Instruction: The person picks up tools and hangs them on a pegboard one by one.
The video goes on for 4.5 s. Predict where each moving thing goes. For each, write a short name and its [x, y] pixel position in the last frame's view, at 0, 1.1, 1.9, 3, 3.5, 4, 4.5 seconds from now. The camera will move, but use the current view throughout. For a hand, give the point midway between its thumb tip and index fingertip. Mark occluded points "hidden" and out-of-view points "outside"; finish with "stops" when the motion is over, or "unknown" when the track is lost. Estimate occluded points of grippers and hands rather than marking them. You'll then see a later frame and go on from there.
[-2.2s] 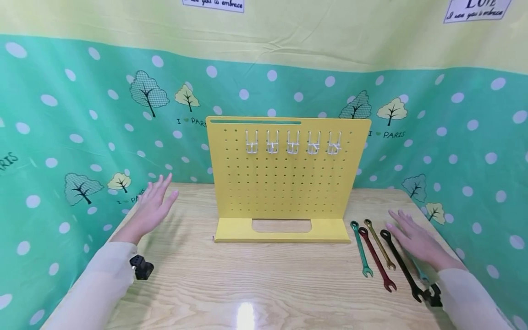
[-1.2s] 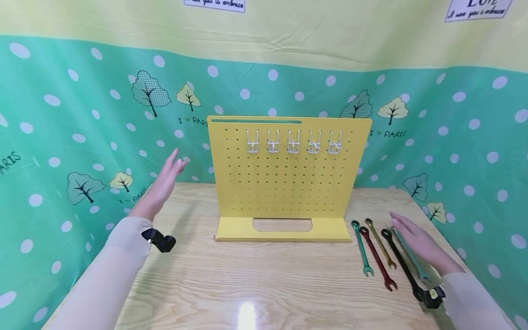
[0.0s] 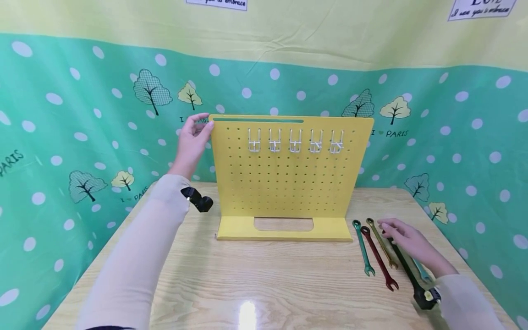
right hand: [381, 224] [370, 242] [361, 246] [362, 248] [363, 247] [363, 245] [364, 239]

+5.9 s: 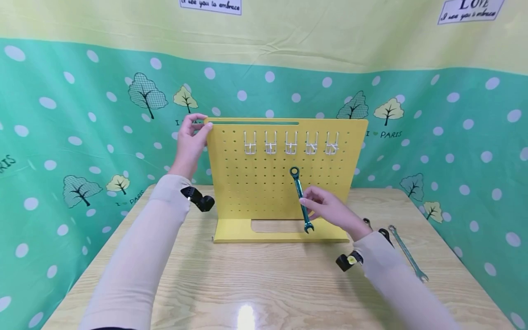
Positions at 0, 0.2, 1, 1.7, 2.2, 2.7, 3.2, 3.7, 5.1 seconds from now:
green wrench: [302, 200] [291, 196] [262, 180] [256, 178] [251, 175] [251, 171] stops
right hand: [299, 203] [288, 199] [259, 183] [252, 181] [246, 176] [250, 175] [272, 187] [304, 201] [370, 246]

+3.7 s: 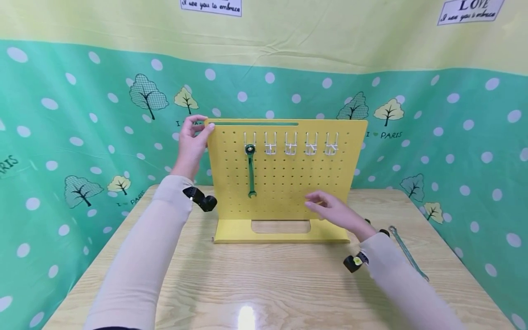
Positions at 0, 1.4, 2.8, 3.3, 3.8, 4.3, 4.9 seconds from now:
red wrench: [375, 258] [375, 258] [375, 256] [377, 258] [378, 254] [372, 248] [344, 230]
right hand: [304, 202] [370, 247] [368, 251] [369, 250] [370, 246] [363, 238] [334, 221]

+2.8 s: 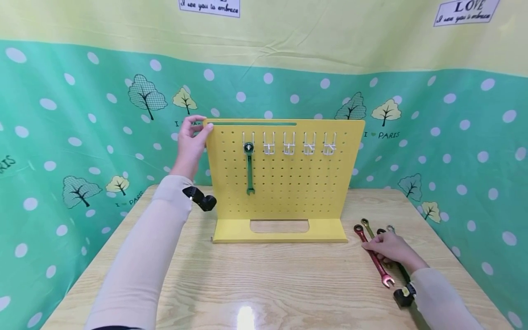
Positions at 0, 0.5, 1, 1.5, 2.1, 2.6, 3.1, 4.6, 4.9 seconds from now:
red wrench: [373, 255] [375, 257] [376, 253] [369, 247] [342, 229] [309, 214] [286, 191] [269, 177] [269, 176]
right hand: [366, 250] [367, 249] [368, 245] [361, 238] [332, 220] [300, 205] [279, 183] [264, 169] [264, 169]

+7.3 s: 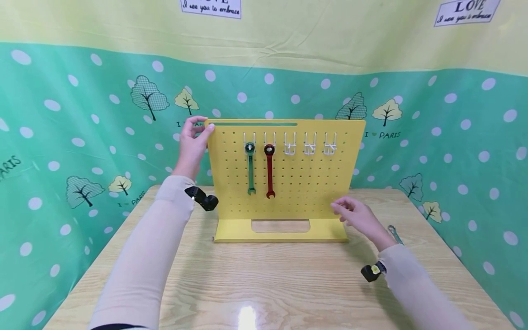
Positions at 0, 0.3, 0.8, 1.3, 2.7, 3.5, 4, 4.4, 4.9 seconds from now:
right hand: [331, 206] [347, 215] [367, 226] [375, 231] [374, 240] [376, 241] [375, 239] [374, 237] [372, 233]

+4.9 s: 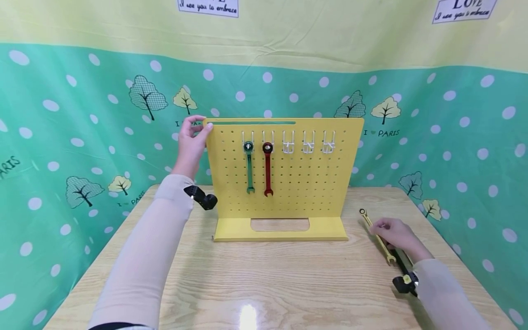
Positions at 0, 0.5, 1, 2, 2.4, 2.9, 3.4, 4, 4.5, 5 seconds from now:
gold wrench: [377, 237] [367, 227] [345, 215] [301, 182] [295, 175] [293, 174] [289, 171] [288, 169] stops
right hand: [371, 232] [360, 222] [339, 209] [296, 176] [289, 168] [288, 168] [285, 168] [283, 165] [284, 166] [289, 170]

